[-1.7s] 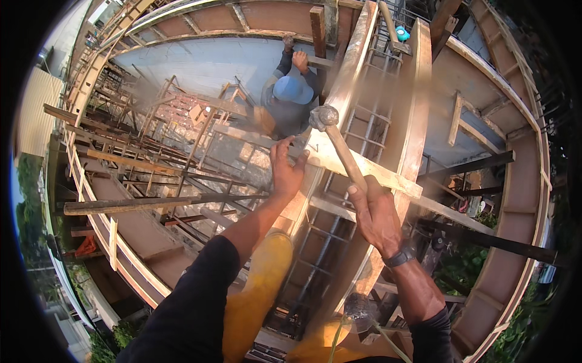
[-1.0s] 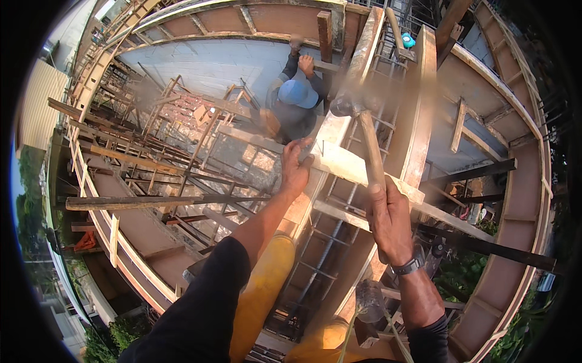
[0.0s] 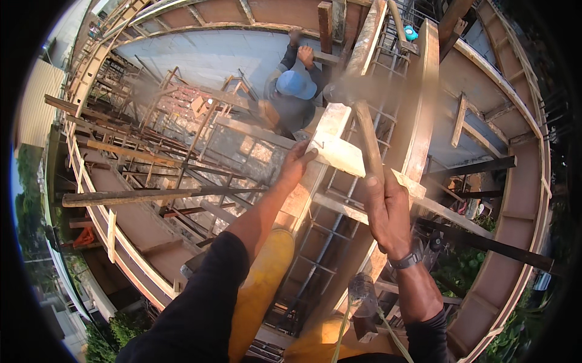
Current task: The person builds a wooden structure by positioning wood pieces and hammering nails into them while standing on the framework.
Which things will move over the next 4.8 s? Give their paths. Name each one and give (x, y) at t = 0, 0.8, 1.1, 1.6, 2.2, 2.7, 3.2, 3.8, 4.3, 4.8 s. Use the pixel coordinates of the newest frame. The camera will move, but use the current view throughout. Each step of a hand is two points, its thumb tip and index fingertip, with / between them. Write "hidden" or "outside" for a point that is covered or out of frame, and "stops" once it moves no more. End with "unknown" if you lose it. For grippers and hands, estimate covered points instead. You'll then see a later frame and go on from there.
wooden-handled claw hammer: (366, 129) (356, 134) (342, 150) (373, 149) (347, 193) (351, 191) (389, 194) (431, 177) (516, 305) outside
flat wooden plank: hidden hidden hidden hidden (164, 328) (190, 327) (179, 306) (112, 253) (89, 303) hidden
short wooden spacer block: (340, 208) (340, 208) (340, 208) (340, 208) (339, 208) (339, 218) (385, 207) (441, 177) (514, 327) hidden
left hand: (316, 150)/(314, 140) (308, 152)/(311, 140) (311, 155)/(311, 144) (312, 151)/(310, 142) (201, 244)/(200, 211) (179, 332)/(167, 326) (189, 309)/(174, 292) (126, 267)/(113, 242) (98, 335)/(96, 303) unknown
right hand: (367, 175)/(369, 179) (361, 177)/(369, 177) (353, 180)/(363, 181) (365, 183)/(364, 187) (365, 215)/(369, 201) (366, 209)/(367, 200) (410, 221)/(415, 206) (443, 209)/(452, 195) (505, 341)/(513, 332) unknown

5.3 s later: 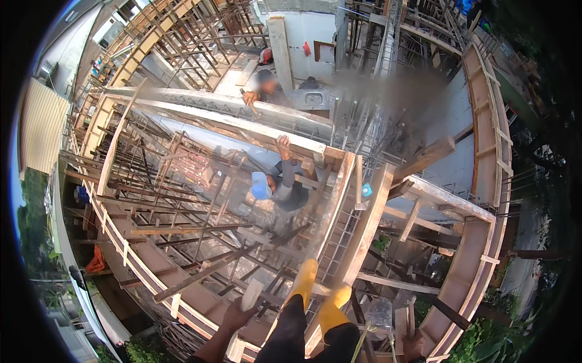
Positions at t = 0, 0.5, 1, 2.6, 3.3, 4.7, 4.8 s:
wooden-handled claw hammer: (411, 319) (384, 231) (376, 202) (400, 234) (363, 183) (364, 187) (367, 188)
flat wooden plank: (249, 299) (314, 233) (339, 234) stops
short wooden spacer block: (401, 329) (379, 237) (371, 209) (385, 241) (359, 191) stops
wooden-handled hatchet: (359, 181) (359, 181) (359, 181) (363, 169) stops
left hand: (259, 309)/(247, 299) (312, 248)/(301, 234) (348, 251)/(354, 232) (378, 174)/(378, 175) (337, 209)/(337, 205) (350, 196)/(351, 187) (349, 195)/(351, 188)
right hand: (400, 338)/(413, 328) (385, 246)/(390, 243) (377, 216)/(381, 214) (387, 246)/(390, 245) (368, 199)/(371, 193) (370, 201)/(374, 196) (372, 202)/(376, 197)

